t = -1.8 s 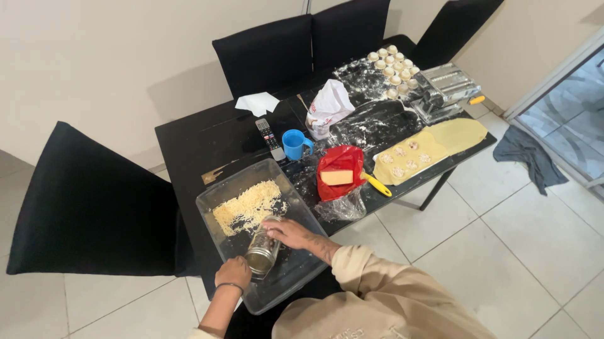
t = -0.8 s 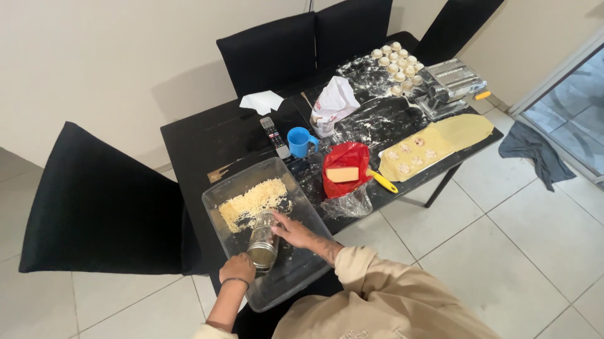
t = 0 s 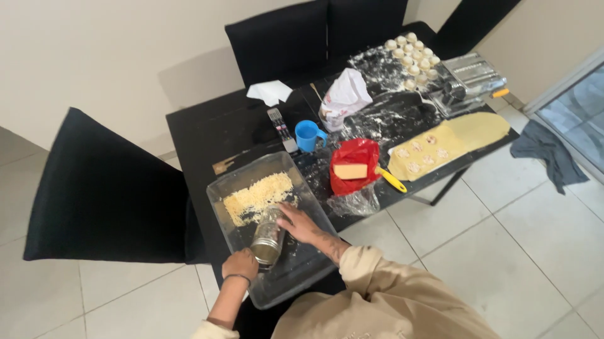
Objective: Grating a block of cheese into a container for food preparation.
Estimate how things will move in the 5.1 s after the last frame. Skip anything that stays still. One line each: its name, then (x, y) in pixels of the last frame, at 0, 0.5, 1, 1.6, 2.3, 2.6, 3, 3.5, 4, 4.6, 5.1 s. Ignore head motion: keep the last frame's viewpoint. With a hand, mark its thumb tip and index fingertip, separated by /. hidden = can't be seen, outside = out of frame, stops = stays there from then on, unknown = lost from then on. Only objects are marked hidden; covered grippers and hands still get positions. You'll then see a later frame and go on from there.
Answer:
cylindrical metal grater: (268, 239) (268, 240) (268, 239) (269, 240) (270, 242) (272, 239) (279, 238) stops
left hand: (251, 254)/(249, 257) (251, 255)/(250, 257) (251, 254)/(250, 256) (253, 254)/(251, 257) (253, 252)/(251, 256) (254, 252)/(252, 255) (259, 258)/(255, 261) stops
right hand: (277, 218)/(276, 203) (277, 223)/(276, 210) (276, 226)/(270, 216) (274, 220)/(274, 204) (271, 231)/(266, 218) (276, 221)/(273, 208) (289, 209)/(282, 202) (290, 207)/(279, 212) (297, 198)/(291, 216) (292, 201)/(284, 211) (297, 198)/(290, 210)

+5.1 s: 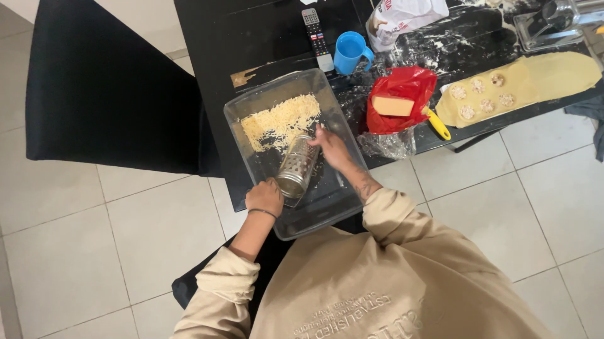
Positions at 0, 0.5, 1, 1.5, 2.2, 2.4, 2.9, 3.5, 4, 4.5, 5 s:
cylindrical metal grater: (297, 167) (296, 165) (295, 165) (295, 166) (294, 166) (293, 166) (278, 153) (281, 151) (291, 148) (278, 148) (282, 153)
left hand: (276, 185)/(271, 186) (277, 186)/(272, 186) (276, 187)/(267, 179) (276, 186)/(268, 182) (276, 185)/(270, 184) (275, 185)/(269, 186) (257, 171)/(261, 183) (272, 174)/(280, 174) (295, 178)/(270, 162) (263, 176)/(266, 158) (269, 175)/(259, 154)
right hand: (322, 129)/(311, 140) (320, 129)/(309, 133) (309, 136)/(296, 141) (308, 138)/(300, 137) (309, 138)/(297, 144) (317, 128)/(312, 126) (318, 140)/(320, 107) (312, 151)/(300, 129) (307, 161)/(301, 133) (362, 117)/(359, 104) (363, 143)/(361, 136)

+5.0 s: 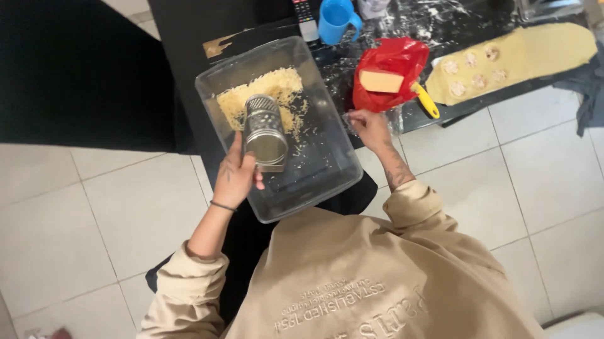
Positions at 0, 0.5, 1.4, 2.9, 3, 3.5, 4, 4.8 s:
cylindrical metal grater: (264, 131) (269, 131) (269, 153) (283, 171) stops
blue-handled spoon: hidden hidden (337, 90) (305, 116) (317, 118) (273, 127) (288, 119) (255, 105)
left hand: (249, 155)/(239, 130) (261, 155)/(242, 130) (234, 159)/(244, 145) (261, 162)/(264, 163) (260, 161)/(263, 161) (259, 164)/(262, 165) stops
right hand: (353, 121)/(351, 113) (341, 131)/(346, 124) (348, 106)/(351, 89) (318, 118)/(306, 109) (327, 121)/(321, 112) (280, 132)/(276, 125) (300, 114)/(289, 115) (269, 106)/(257, 102)

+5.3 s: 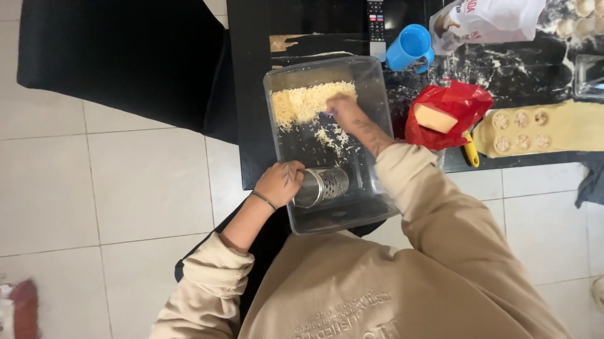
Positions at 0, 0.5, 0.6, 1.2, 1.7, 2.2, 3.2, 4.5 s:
cylindrical metal grater: (321, 186) (320, 186) (321, 186) (320, 185) (319, 186) (316, 181) (312, 155) (299, 135)
blue-handled spoon: (327, 113) (341, 124) (342, 105) hidden hidden (372, 112) (392, 146) (413, 158)
left hand: (300, 173)/(301, 171) (299, 173)/(302, 169) (300, 173)/(301, 170) (298, 174)/(302, 170) (298, 173)/(302, 169) (295, 170)/(301, 167) (299, 158)/(303, 146) (416, 165)/(421, 143)
right hand: (334, 112)/(328, 112) (351, 119)/(343, 123) (353, 104)/(342, 104) (353, 108)/(349, 108) (352, 112)/(351, 113) (370, 115)/(375, 115) (389, 152)/(395, 144) (460, 148)/(476, 136)

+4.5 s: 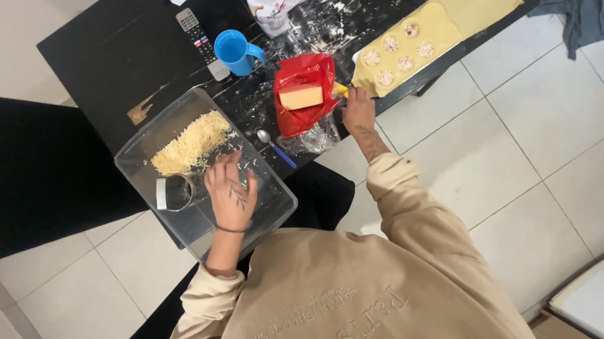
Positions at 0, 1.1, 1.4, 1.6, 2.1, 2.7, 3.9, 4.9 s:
yellow-handled knife: (340, 89) (323, 147) (315, 137) (308, 132) (301, 132) (300, 136) (304, 140) (302, 144)
large block of cheese: (301, 97) (294, 95) (294, 99) (297, 97) (293, 97) (295, 103) (307, 105) (293, 119)
red plastic cheese wrapper: (305, 92) (298, 98) (297, 101) (299, 101) (293, 100) (294, 106) (305, 104) (292, 121)
left hand: (250, 172)/(237, 152) (278, 116)/(275, 102) (279, 118)/(274, 102) (281, 120)/(274, 100) (283, 127)/(277, 109) (285, 129)/(282, 107) (299, 124)/(299, 121) (268, 147)/(268, 139)
right hand: (344, 109)/(349, 91) (325, 161)/(330, 146) (314, 154)/(320, 138) (308, 149)/(315, 133) (301, 148)/(309, 143) (302, 148)/(309, 144) (305, 153)/(315, 145) (309, 150)/(313, 148)

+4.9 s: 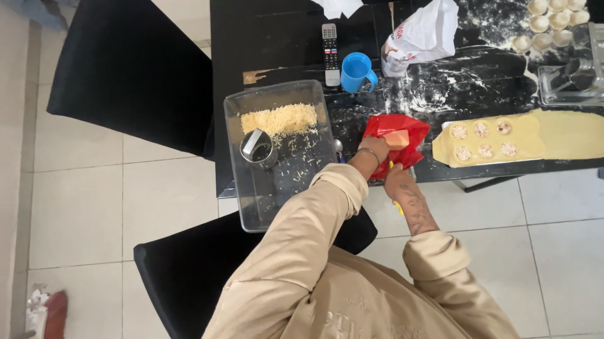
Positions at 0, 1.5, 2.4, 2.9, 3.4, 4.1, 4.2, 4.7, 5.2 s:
yellow-handled knife: (391, 165) (383, 171) (384, 170) (383, 169) (379, 171) (387, 177) (387, 178) (393, 164) (402, 171)
large block of cheese: (395, 139) (391, 138) (388, 140) (385, 138) (385, 139) (395, 145) (397, 144) (444, 142) (444, 142)
small cut chunk of cheese: hidden hidden hidden hidden hidden (367, 147) (368, 146) (396, 151) (401, 154)
red plastic cheese wrapper: (396, 140) (386, 140) (385, 138) (381, 135) (381, 137) (387, 145) (389, 146) (444, 138) (444, 138)
left hand: (364, 152)/(365, 146) (378, 162)/(367, 127) (375, 162)/(360, 129) (374, 162)/(363, 143) (374, 163)/(363, 133) (363, 157)/(361, 139) (367, 147)/(368, 137) (400, 162)/(391, 145) (402, 168)/(401, 147)
right hand: (395, 172)/(397, 173) (375, 185)/(381, 185) (379, 184)/(380, 184) (379, 180)/(379, 181) (376, 181)/(377, 183) (374, 189)/(382, 188) (372, 189)/(381, 188) (383, 171)/(390, 161) (398, 176)/(409, 164)

